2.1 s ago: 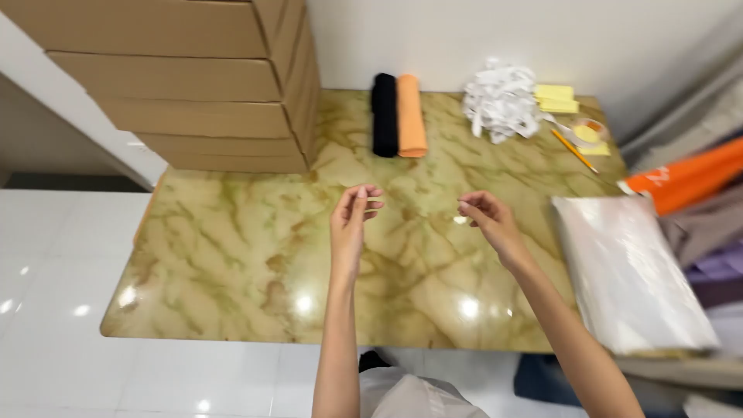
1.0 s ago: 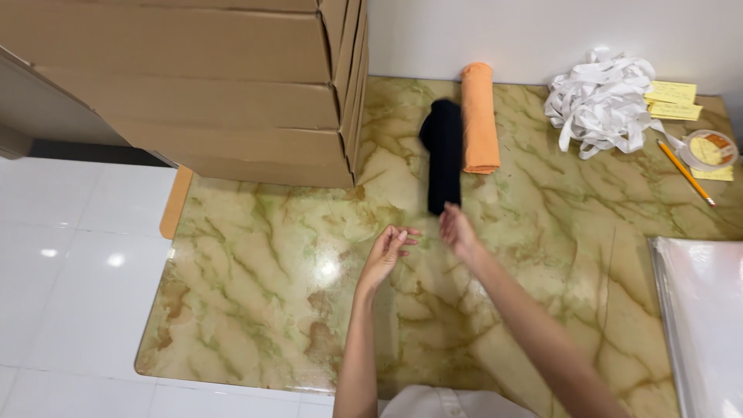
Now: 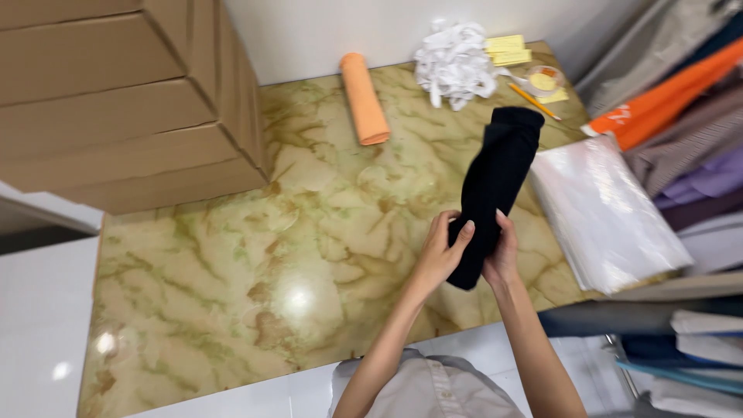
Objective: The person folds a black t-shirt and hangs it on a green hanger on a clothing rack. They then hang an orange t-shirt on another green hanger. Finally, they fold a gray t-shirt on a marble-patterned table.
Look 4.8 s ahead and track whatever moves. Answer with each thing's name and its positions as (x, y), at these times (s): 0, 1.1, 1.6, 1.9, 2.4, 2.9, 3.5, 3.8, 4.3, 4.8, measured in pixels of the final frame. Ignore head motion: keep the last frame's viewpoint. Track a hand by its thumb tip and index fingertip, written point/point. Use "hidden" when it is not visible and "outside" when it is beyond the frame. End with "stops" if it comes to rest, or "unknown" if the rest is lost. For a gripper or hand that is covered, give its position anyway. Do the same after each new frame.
black t-shirt: (493, 192) outside outside outside outside outside outside outside outside outside
left hand: (474, 219)/(462, 214) (501, 302)/(499, 294) (575, 330)/(548, 306) (711, 393)/(614, 331) (697, 397)/(609, 330) (696, 393)/(601, 347) (634, 367)/(596, 353) (635, 366)/(591, 345) (583, 333)/(568, 325) (620, 351)/(584, 325)
right hand: (506, 205)/(487, 211) (678, 343)/(658, 336) (662, 334)/(651, 331) (653, 354)/(629, 344) (673, 356)/(625, 332) (645, 372)/(616, 340) (623, 377)/(613, 340) (614, 383)/(606, 347) (618, 364)/(627, 345) (611, 370)/(629, 344)

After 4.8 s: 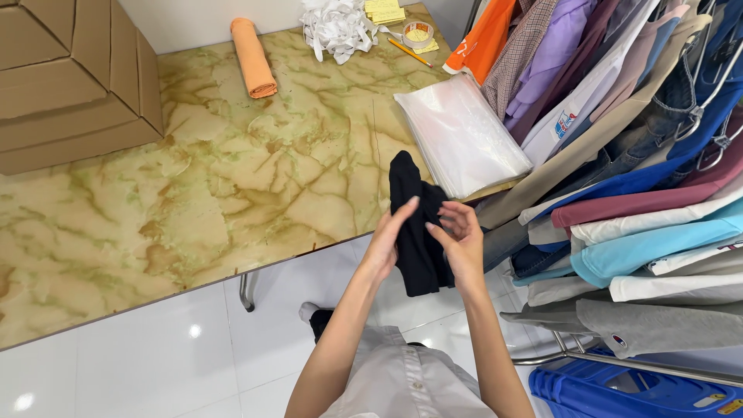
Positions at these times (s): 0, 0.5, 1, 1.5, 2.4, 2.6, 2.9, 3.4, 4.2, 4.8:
black t-shirt: (418, 226) (418, 226) (432, 231) (450, 236) (400, 254) (404, 264) (438, 256) (480, 260) (466, 277) (481, 250)
left hand: (419, 197)/(416, 198) (402, 206)/(402, 213) (421, 211)/(402, 200) (449, 251)/(448, 210) (422, 212)/(423, 215) (427, 211)/(414, 206) (429, 212)/(420, 220) (439, 173)/(438, 180) (551, 202)/(528, 214) (542, 182)/(521, 197)
right hand: (427, 224)/(444, 204) (433, 229)/(444, 217) (450, 205)/(467, 207) (482, 212)/(461, 201) (420, 240)/(426, 199) (440, 213)/(432, 203) (475, 199)/(467, 197) (574, 237)/(578, 234) outside outside

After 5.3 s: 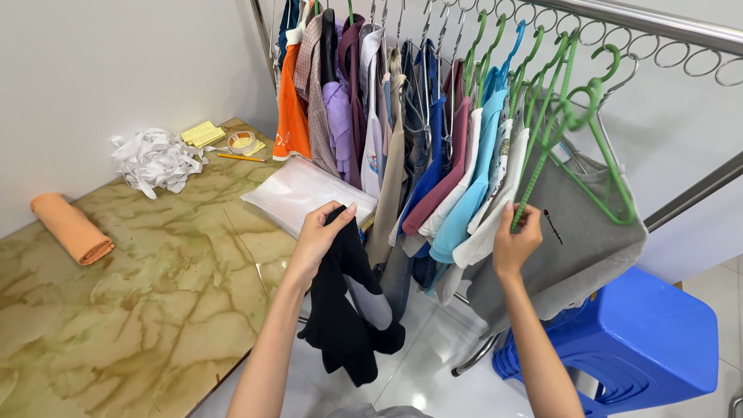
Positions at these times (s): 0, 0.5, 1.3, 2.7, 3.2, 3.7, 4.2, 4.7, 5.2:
black t-shirt: (348, 296) (339, 306) (332, 326) (372, 293) (355, 274) (362, 290) (365, 293) (360, 277) (387, 288)
green plastic hanger: (551, 128) (523, 198) (447, 202) (380, 219) (386, 215) (382, 219) (355, 226) (357, 220) (386, 224)
left hand: (356, 203)/(353, 223) (355, 223)/(351, 240) (360, 256)/(351, 272) (297, 276)/(295, 265) (271, 235)/(274, 240) (269, 243)/(271, 252) (313, 258)/(301, 262) (297, 257)/(290, 261) (317, 238)/(321, 245)
right hand: (511, 201)/(513, 207) (516, 230)/(514, 235) (442, 225)/(422, 257) (392, 215)/(408, 228) (399, 218)/(411, 234) (393, 226)/(409, 239) (356, 215)/(381, 228) (378, 224)/(378, 221) (423, 237)/(427, 245)

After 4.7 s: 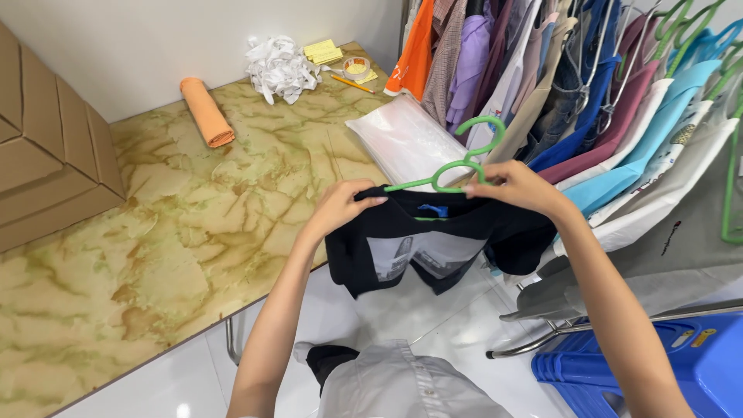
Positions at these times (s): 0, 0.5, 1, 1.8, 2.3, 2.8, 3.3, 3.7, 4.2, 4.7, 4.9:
black t-shirt: (432, 242) (462, 260) (476, 278) (670, 367) (691, 390) (684, 350) outside (708, 196) stops
green plastic hanger: (453, 183) (486, 197) (505, 217) (630, 269) (671, 258) (719, 230) outside outside outside stops
green plastic hanger: (733, 174) (733, 174) (733, 174) (733, 174) (733, 174) (733, 174) (733, 174) (733, 174) outside (715, 96) (578, 103)
left hand: (381, 201)/(373, 203) (406, 189)/(406, 198) (425, 201)/(425, 199) (585, 241)/(635, 233) (629, 231)/(645, 225) (568, 195)/(563, 188) (570, 194)/(561, 192) (572, 195)/(560, 192) (575, 198)/(562, 195) (538, 175)/(542, 170) (443, 161)/(446, 160)
right hand: (471, 195)/(472, 192) (516, 224)/(517, 234) (550, 250)/(540, 250) (705, 367)/(677, 324) (730, 372)/(727, 352) (719, 288)/(703, 260) outside (708, 151)/(732, 135) (731, 180)/outside (592, 155)/(605, 167) (518, 142)/(551, 135)

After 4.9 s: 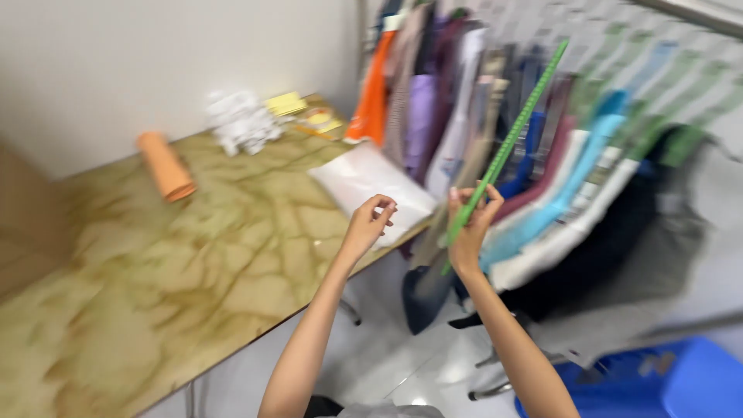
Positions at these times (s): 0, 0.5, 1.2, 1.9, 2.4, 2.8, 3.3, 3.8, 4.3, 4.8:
light orange t-shirt: (166, 166) (166, 166) (173, 160) (221, 185) (275, 208) (321, 248) (311, 280) (330, 277) (317, 284) (321, 279)
green plastic hanger: (502, 157) (300, 176) (254, 161) (256, 184) (313, 181) (371, 200) (351, 217) (377, 228) (346, 248) (360, 231)
left hand: (392, 208)/(395, 206) (227, 230)/(235, 232) (199, 179)/(182, 193) (240, 218)/(245, 228) (289, 233)/(269, 221) (301, 250)/(299, 247) (305, 281)/(291, 280) (285, 269)/(298, 271) (300, 256)/(316, 260) (310, 269)/(298, 267)
right hand: (455, 192)/(483, 185) (331, 171)/(325, 181) (290, 165)/(286, 174) (262, 190)/(273, 198) (302, 219)/(316, 212) (352, 224)/(371, 224) (347, 249)/(349, 235) (369, 244)/(380, 245) (327, 261)/(344, 259) (349, 241)/(367, 248)

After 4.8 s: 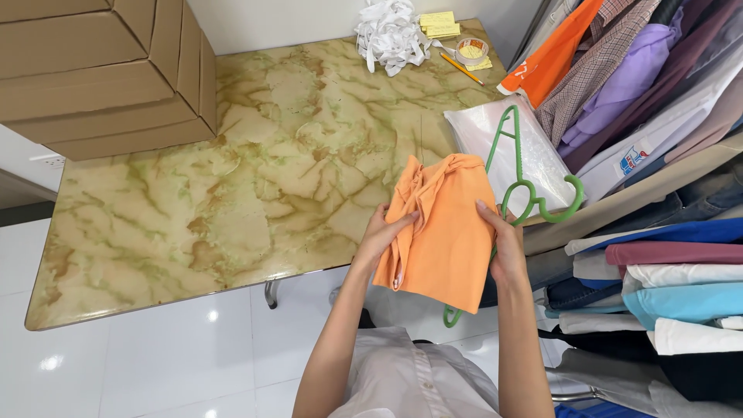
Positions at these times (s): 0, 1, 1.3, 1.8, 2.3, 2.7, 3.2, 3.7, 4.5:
light orange t-shirt: (439, 232) (424, 251) (436, 237) (397, 259) (397, 261) (423, 270) (408, 245) (428, 241) (440, 255)
green plastic hanger: (509, 197) (491, 198) (490, 202) (456, 211) (446, 210) (448, 230) (471, 217) (482, 213) (548, 211)
left hand: (419, 215)/(401, 207) (422, 228)/(425, 210) (417, 217)/(416, 207) (426, 223)/(429, 220) (421, 225)/(400, 228) (446, 230)/(424, 234) (449, 233)/(420, 235) (430, 214)/(427, 229) (386, 179)/(391, 185)
right hand: (477, 201)/(492, 216) (446, 208)/(474, 225) (450, 212)/(476, 229) (440, 222)/(458, 234) (428, 229)/(453, 236) (428, 225)/(448, 238) (442, 229)/(471, 234) (464, 223)/(485, 229) (538, 218)/(530, 215)

